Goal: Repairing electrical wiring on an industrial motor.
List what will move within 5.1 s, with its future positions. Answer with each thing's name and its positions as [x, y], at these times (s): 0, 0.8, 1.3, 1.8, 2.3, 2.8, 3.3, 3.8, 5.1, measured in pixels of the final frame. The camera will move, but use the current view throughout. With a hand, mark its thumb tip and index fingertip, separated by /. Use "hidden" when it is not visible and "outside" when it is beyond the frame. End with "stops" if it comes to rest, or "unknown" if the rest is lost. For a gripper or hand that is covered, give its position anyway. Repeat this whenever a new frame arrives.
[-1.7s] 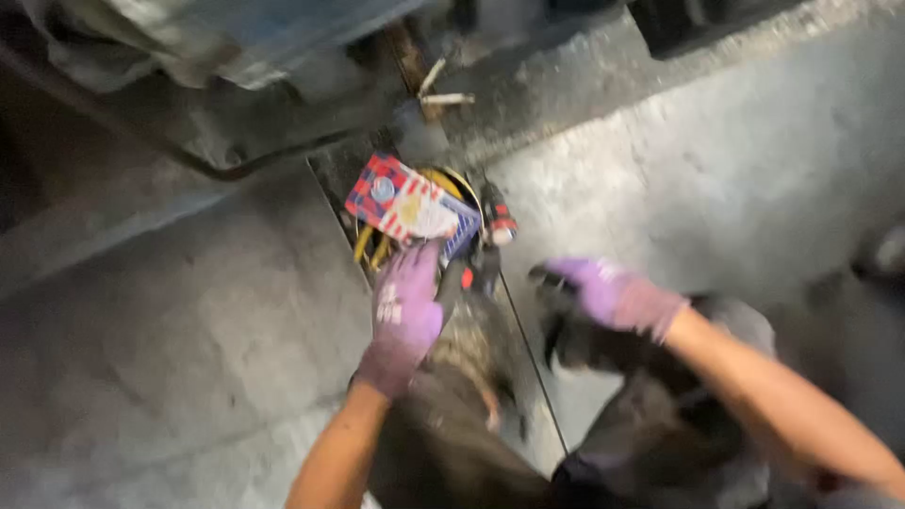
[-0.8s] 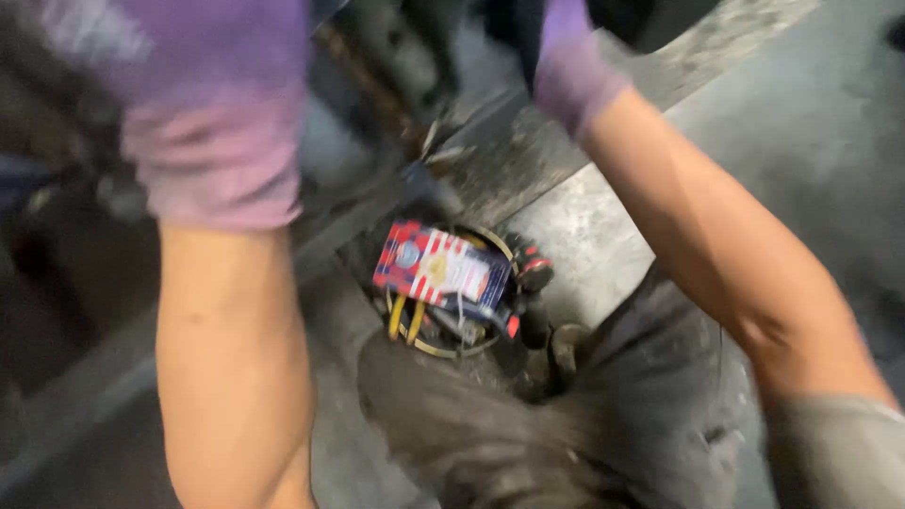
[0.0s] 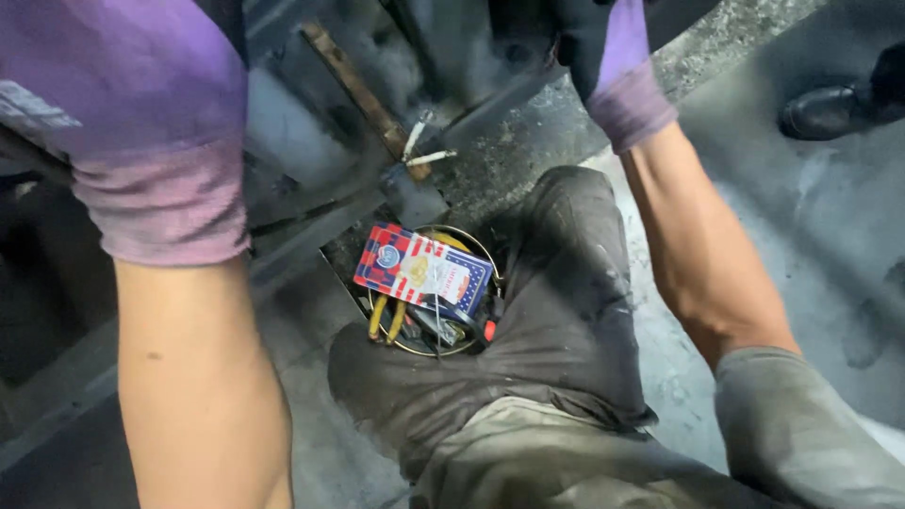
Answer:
black power cable with taped wire ends: [269, 226] [269, 226] [269, 226] [269, 226] [205, 296] [249, 350] [210, 382] [255, 355] [307, 323]
red and blue motor lead wires: hidden [515, 26] [528, 26] [517, 48] hidden hidden hidden hidden hidden
left hand: [320, 209]/[296, 163] [512, 79]/[450, 21] [477, 91]/[472, 23] [477, 63]/[485, 18] [387, 191]/[371, 146] [446, 277]/[437, 248] [437, 332]/[430, 307] [481, 345]/[487, 306] [504, 358]/[480, 303]
right hand: [570, 24]/[560, 1] outside outside/[520, 0] [540, 19]/[513, 21] [532, 98]/[515, 99] [565, 230]/[534, 203] [500, 258]/[503, 268] [543, 265]/[540, 275] [505, 294]/[518, 311]

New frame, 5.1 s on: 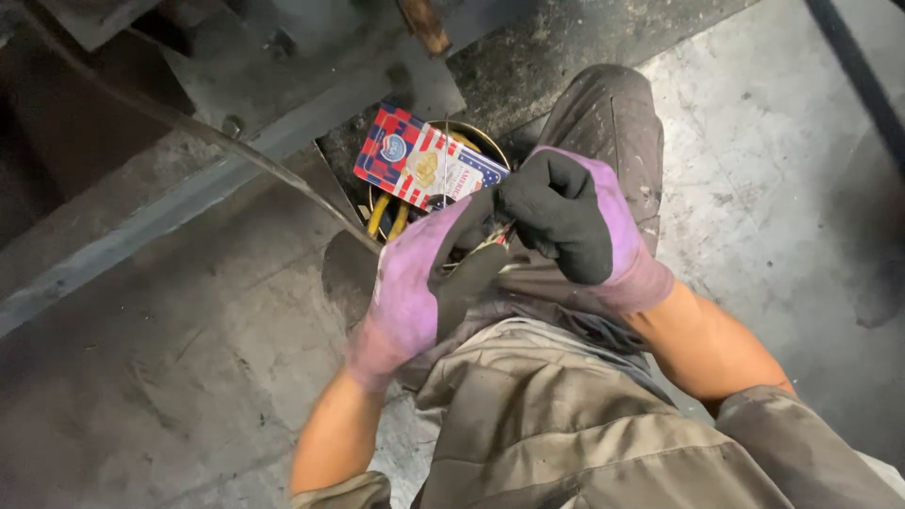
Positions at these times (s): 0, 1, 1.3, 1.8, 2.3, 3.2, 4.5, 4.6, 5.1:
black power cable with taped wire ends: [247, 154] [262, 119] [247, 104] [229, 108] [173, 71] outside hidden hidden hidden
left hand: [500, 259]/[480, 192] [478, 250]/[479, 231] [472, 245]/[471, 218] [451, 269]/[447, 238] [425, 284]/[421, 251] [569, 17]/outside outside outside outside
right hand: [512, 186]/[523, 210] [517, 192]/[505, 206] [503, 242]/[489, 189] [472, 257]/[465, 218] [509, 165]/[510, 151] outside outside outside outside

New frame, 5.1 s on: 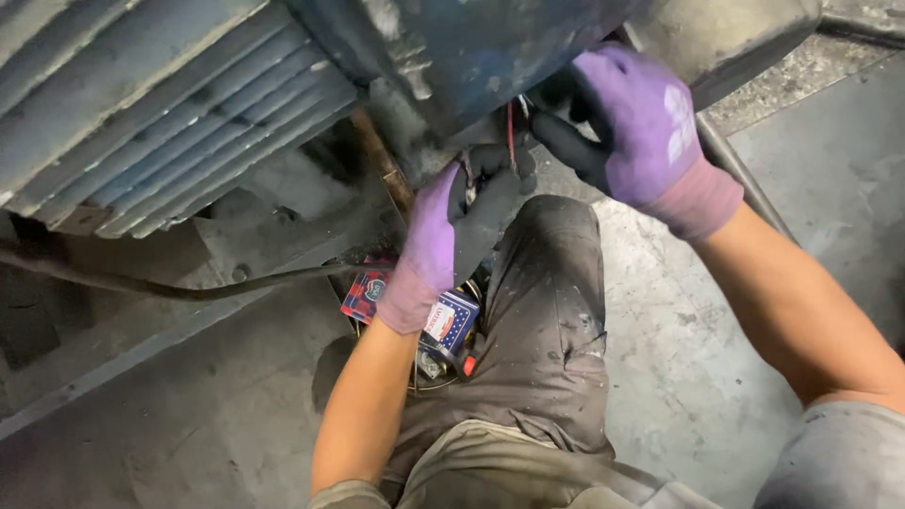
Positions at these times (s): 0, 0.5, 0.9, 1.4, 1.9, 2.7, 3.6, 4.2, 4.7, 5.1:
black power cable with taped wire ends: [198, 294] [194, 294] [198, 295] [207, 282] [227, 272] [239, 260] [230, 260] [204, 282] stops
red and blue motor lead wires: [513, 124] [519, 145] [514, 124] [528, 108] [559, 89] [601, 102] [565, 109] [546, 112] [531, 114] [533, 115]
left hand: [507, 188]/[510, 161] [489, 182]/[494, 158] [508, 176]/[514, 167] [507, 199]/[504, 141] [516, 172]/[570, 120] [519, 134]/[538, 73] [559, 131]/[561, 52] [504, 147]/[505, 117] [489, 133]/[511, 68] [486, 116]/[502, 76]
right hand: [538, 125]/[543, 66] [543, 136]/[531, 117] [544, 138]/[548, 97] [554, 168]/[530, 147] [590, 163]/[579, 148] [641, 108]/[661, 71] [593, 133]/[605, 99] [601, 103]/[577, 95] [604, 86]/[600, 68] [579, 117]/[555, 100]

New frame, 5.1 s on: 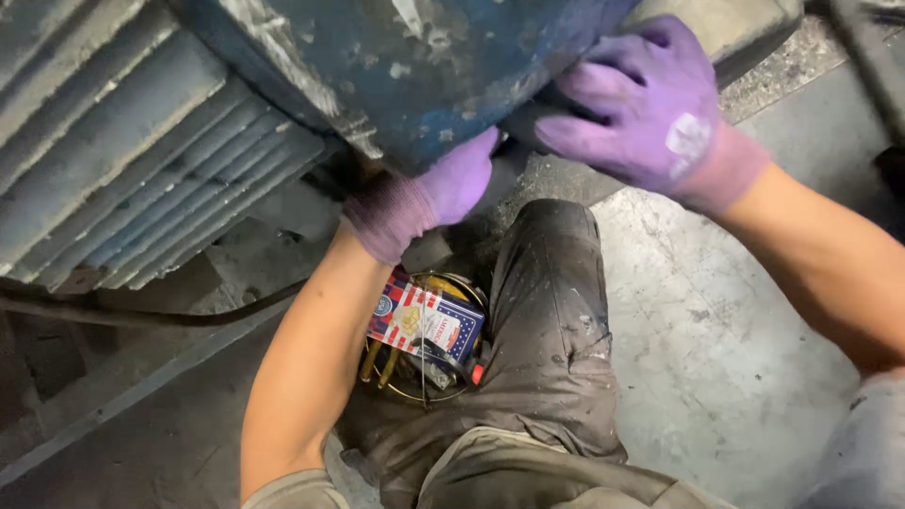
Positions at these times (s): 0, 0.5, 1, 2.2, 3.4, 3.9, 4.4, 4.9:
black power cable with taped wire ends: [212, 320] [210, 319] [214, 315] [211, 326] [221, 327] [243, 306] [250, 310] [257, 311]
left hand: [479, 140]/[492, 98] [480, 161]/[483, 119] [495, 157]/[522, 87] [475, 162]/[486, 114] [472, 168]/[468, 140] [519, 162]/[512, 115] [541, 165]/[505, 108] [519, 146]/[521, 131]
right hand: [568, 140]/[541, 128] [578, 103]/[568, 86] [540, 156]/[547, 118] [574, 129]/[561, 107] [548, 117]/[534, 96] [547, 119]/[557, 102] [573, 112]/[555, 105] [569, 127]/[562, 123]

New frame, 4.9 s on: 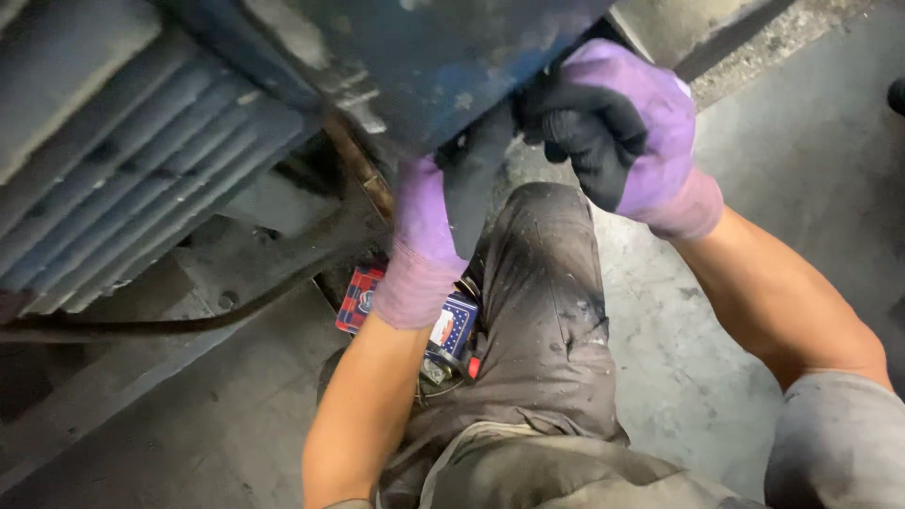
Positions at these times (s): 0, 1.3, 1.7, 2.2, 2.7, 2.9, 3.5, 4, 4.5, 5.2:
black power cable with taped wire ends: [226, 321] [224, 324] [224, 299] [211, 313] [225, 326] [226, 290] [219, 309] [222, 308] [230, 300] [216, 322]
red and blue motor lead wires: hidden [525, 103] hidden hidden hidden hidden [506, 127] [515, 124] [503, 119] [506, 153]
left hand: [500, 130]/[500, 114] [505, 139]/[505, 107] [437, 115]/[468, 93] [473, 137]/[448, 101] [462, 162]/[469, 120] [453, 167]/[477, 138] [475, 160]/[492, 125] [475, 164]/[502, 123] [486, 170]/[490, 123] [465, 174]/[483, 130]
right hand: [554, 106]/[546, 103] [562, 68]/[557, 62] [537, 71]/[521, 87] [529, 120]/[498, 92] [529, 153]/[508, 116] [537, 158]/[539, 125] [538, 157]/[534, 136] [546, 162]/[555, 134] [547, 146]/[547, 126] [504, 184]/[529, 127]

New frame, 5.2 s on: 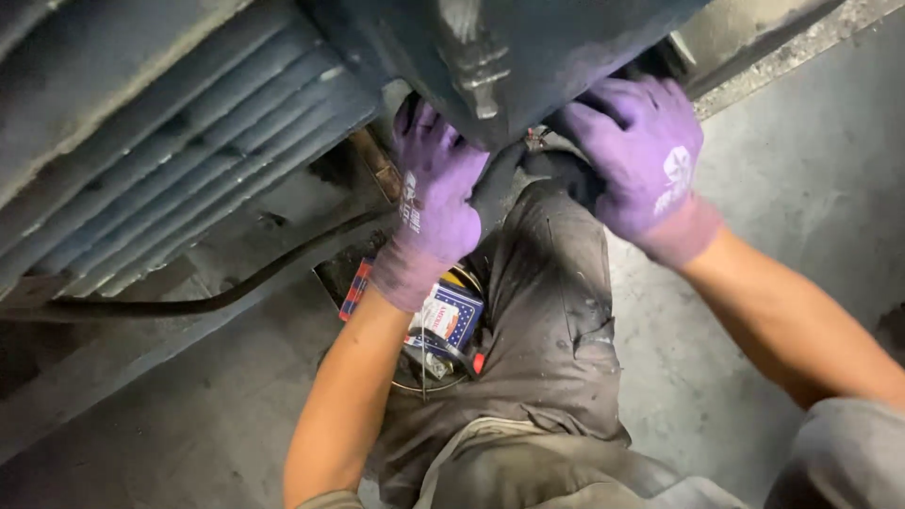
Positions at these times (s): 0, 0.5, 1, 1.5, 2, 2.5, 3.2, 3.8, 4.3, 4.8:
black power cable with taped wire ends: [219, 301] [215, 301] [216, 314] [223, 306] [210, 323] [213, 334] [211, 329] [211, 323] [210, 329] [196, 339]
left hand: [486, 160]/[510, 113] [492, 165]/[506, 142] [465, 175]/[494, 122] [466, 188]/[497, 131] [470, 201]/[475, 135] [479, 199]/[482, 146] [482, 198]/[469, 152] [455, 182]/[455, 140] [481, 179]/[474, 127] [496, 181]/[503, 140]
right hand: [530, 170]/[563, 111] [541, 194]/[525, 138] [535, 145]/[522, 91] [545, 140]/[538, 142] [561, 161]/[532, 129] [536, 131]/[521, 105] [534, 123]/[519, 105] [531, 144]/[522, 110] [537, 123]/[526, 97] [528, 138]/[496, 109]

